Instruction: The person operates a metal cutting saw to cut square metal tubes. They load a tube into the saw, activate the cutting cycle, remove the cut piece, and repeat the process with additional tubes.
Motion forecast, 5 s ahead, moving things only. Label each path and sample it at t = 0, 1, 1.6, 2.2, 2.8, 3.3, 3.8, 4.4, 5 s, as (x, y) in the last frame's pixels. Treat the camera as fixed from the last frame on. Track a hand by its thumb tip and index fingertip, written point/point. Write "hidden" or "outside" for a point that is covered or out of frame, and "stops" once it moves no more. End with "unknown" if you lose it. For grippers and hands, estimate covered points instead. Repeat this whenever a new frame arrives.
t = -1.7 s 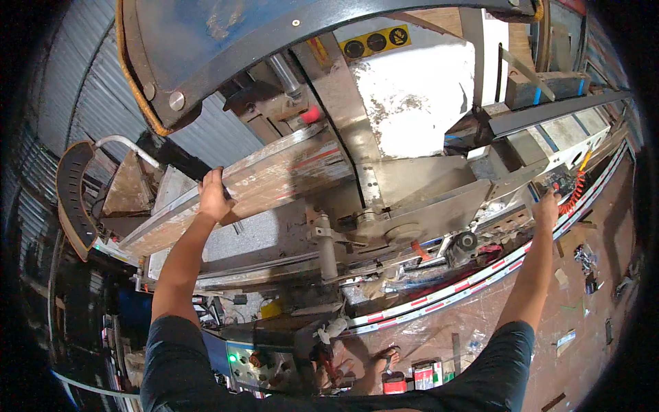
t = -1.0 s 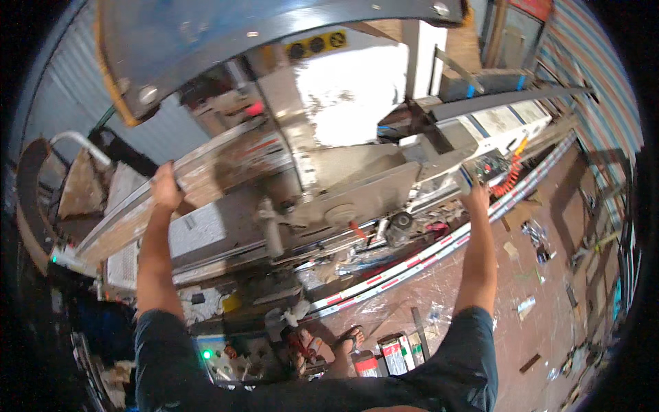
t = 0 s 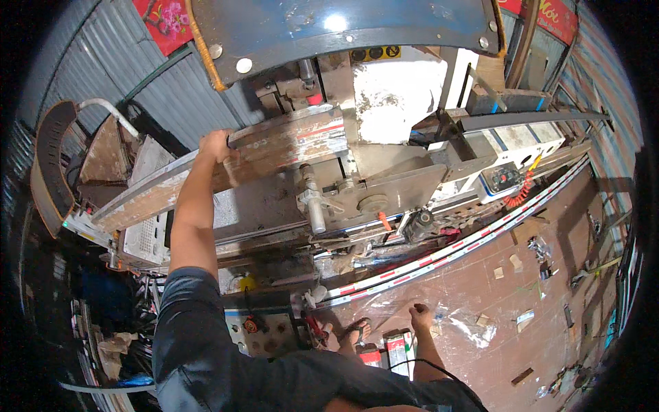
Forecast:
long gray metal tube with protective film: (209, 150) (209, 153) (207, 155) (198, 149) (192, 159) (217, 144) stops
left hand: (236, 157)/(233, 138) (243, 159)/(239, 133) (245, 162)/(238, 133) (217, 169)/(209, 149) (208, 175)/(198, 153) (247, 160)/(240, 128) stops
right hand: (408, 309)/(414, 304) (367, 325)/(372, 322) (365, 327)/(374, 324) (380, 349)/(387, 345) (381, 351)/(389, 353) (408, 394)/(412, 387) outside outside/(392, 411) outside

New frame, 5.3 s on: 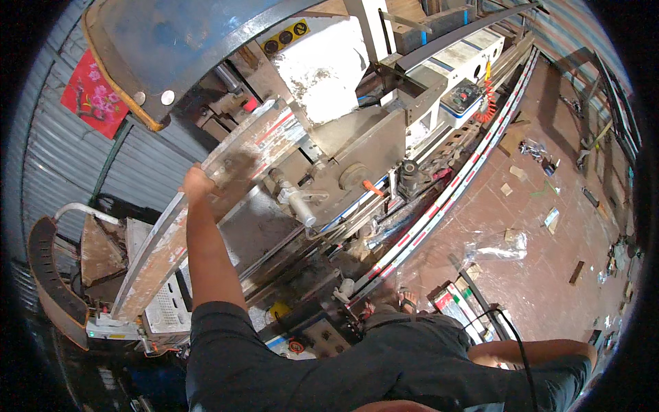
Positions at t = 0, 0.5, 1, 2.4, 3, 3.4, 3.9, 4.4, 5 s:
left hand: (218, 194)/(202, 170) (217, 194)/(200, 169) (214, 196)/(199, 172) (209, 194)/(197, 175) (215, 185)/(208, 172) (217, 172)/(203, 159) (219, 194)/(204, 178) (221, 203)/(186, 202) (301, 392)/(292, 397)
right hand: (467, 380)/(471, 371) (467, 380)/(472, 373) (459, 385)/(461, 378) (468, 372)/(466, 364) (285, 257)/(285, 240) (191, 172)/(186, 168) (196, 180)/(194, 176) (191, 171)/(197, 166) (200, 160)/(203, 146)

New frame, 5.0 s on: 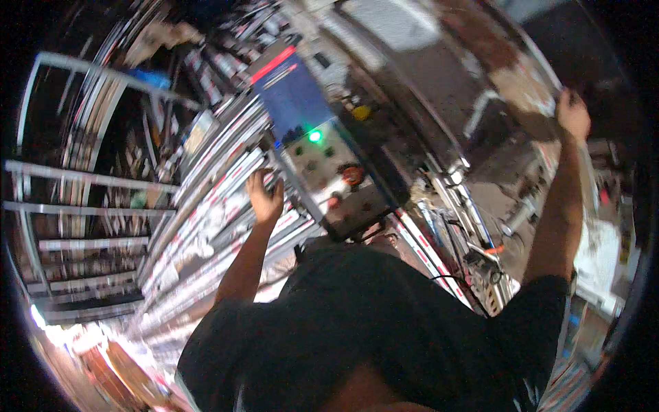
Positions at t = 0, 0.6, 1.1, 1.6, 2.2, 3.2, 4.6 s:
long gray metal tube with protective film: (535, 54) (529, 47) (540, 63) (547, 67) (534, 48) (519, 43) (519, 43)
left hand: (282, 181)/(272, 171) (301, 158)/(291, 152) (294, 155)/(291, 152) (296, 151)/(300, 147) (310, 143)/(306, 137) (332, 244)/(333, 222) (335, 251)/(348, 221)
right hand: (565, 89)/(571, 91) (565, 88)/(576, 92) (564, 86)/(576, 90) (564, 84)/(579, 86) (568, 97)/(575, 98) (437, 150)/(443, 133) (356, 193)/(360, 184)

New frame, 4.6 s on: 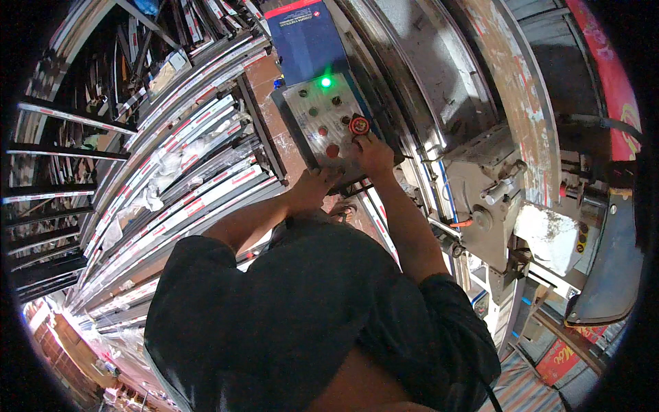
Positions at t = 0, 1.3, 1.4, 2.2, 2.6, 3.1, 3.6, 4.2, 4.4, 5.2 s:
left hand: (320, 202)/(339, 173) (326, 186)/(335, 177) (322, 185)/(331, 178) (332, 186)/(337, 172) (332, 189)/(338, 172) (329, 181)/(336, 173) (326, 186)/(336, 171) (329, 196)/(338, 171) (326, 191)/(334, 176) (322, 193)/(323, 181)
right hand: (354, 146)/(359, 139) (350, 213)/(353, 211) (350, 217)/(352, 216) (358, 215)/(361, 216) (357, 214)/(360, 215) (357, 214)/(360, 215) (356, 217)/(357, 216) (353, 215)/(354, 217) (352, 216)/(353, 218) (351, 224)/(354, 225)

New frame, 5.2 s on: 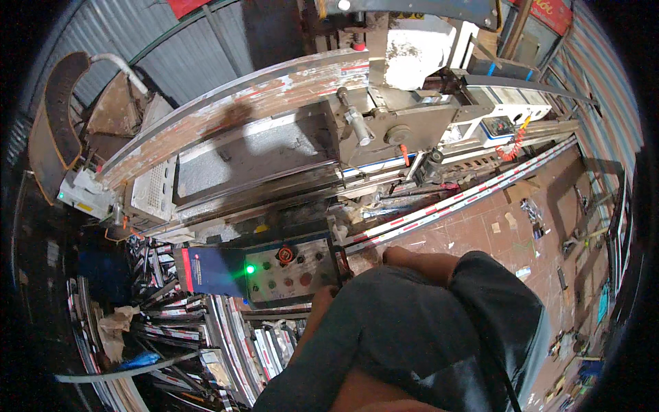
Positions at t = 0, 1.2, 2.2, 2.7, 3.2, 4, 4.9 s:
short angled metal tube offcut: hidden (427, 96) (460, 124) (465, 116) (468, 120) (462, 147) (457, 151)
left hand: (344, 293)/(337, 289) (380, 257)/(371, 256) (460, 128)/(459, 125) (461, 143)/(460, 137) (460, 151)/(460, 145) (436, 138)/(445, 139) (443, 148)/(441, 147)
right hand: (385, 269)/(388, 265) (416, 107)/(420, 103) (459, 142)/(461, 134) (466, 148)/(465, 144) (470, 143)/(467, 145) (465, 159)/(470, 133) (464, 164)/(466, 140)

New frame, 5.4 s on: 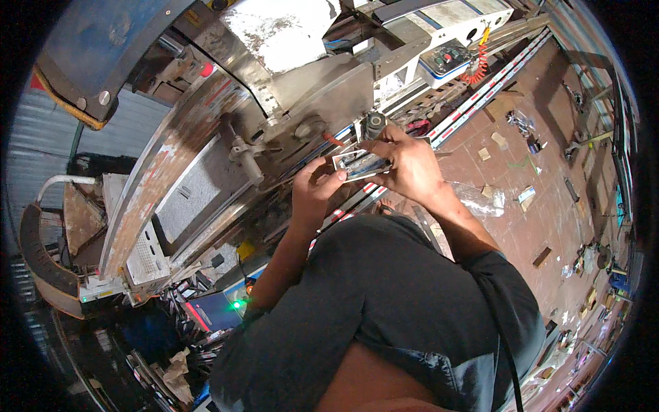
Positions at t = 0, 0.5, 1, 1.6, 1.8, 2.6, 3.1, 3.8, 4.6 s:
long gray metal tube with protective film: (147, 150) (147, 150) (147, 150) (147, 150) (147, 150) (147, 150) (122, 178) (129, 166) (128, 175)
short angled metal tube offcut: (360, 164) (357, 156) (366, 179) (321, 217) (317, 225) (311, 214) (337, 204) (343, 205) (333, 207)
left hand: (342, 173)/(340, 161) (337, 167)/(330, 158) (302, 219)/(303, 225) (255, 314)/(249, 324) (255, 309)/(254, 314) (230, 214)/(205, 212) (162, 169)/(139, 152) (166, 166)/(143, 154) (164, 170)/(146, 162)
right hand: (374, 177)/(365, 147) (370, 164)/(362, 138) (375, 189)/(364, 170) (337, 225)/(329, 206) (330, 233)/(323, 215) (324, 230)/(320, 205) (342, 223)/(351, 197) (350, 225)/(358, 202) (339, 224)/(346, 196)

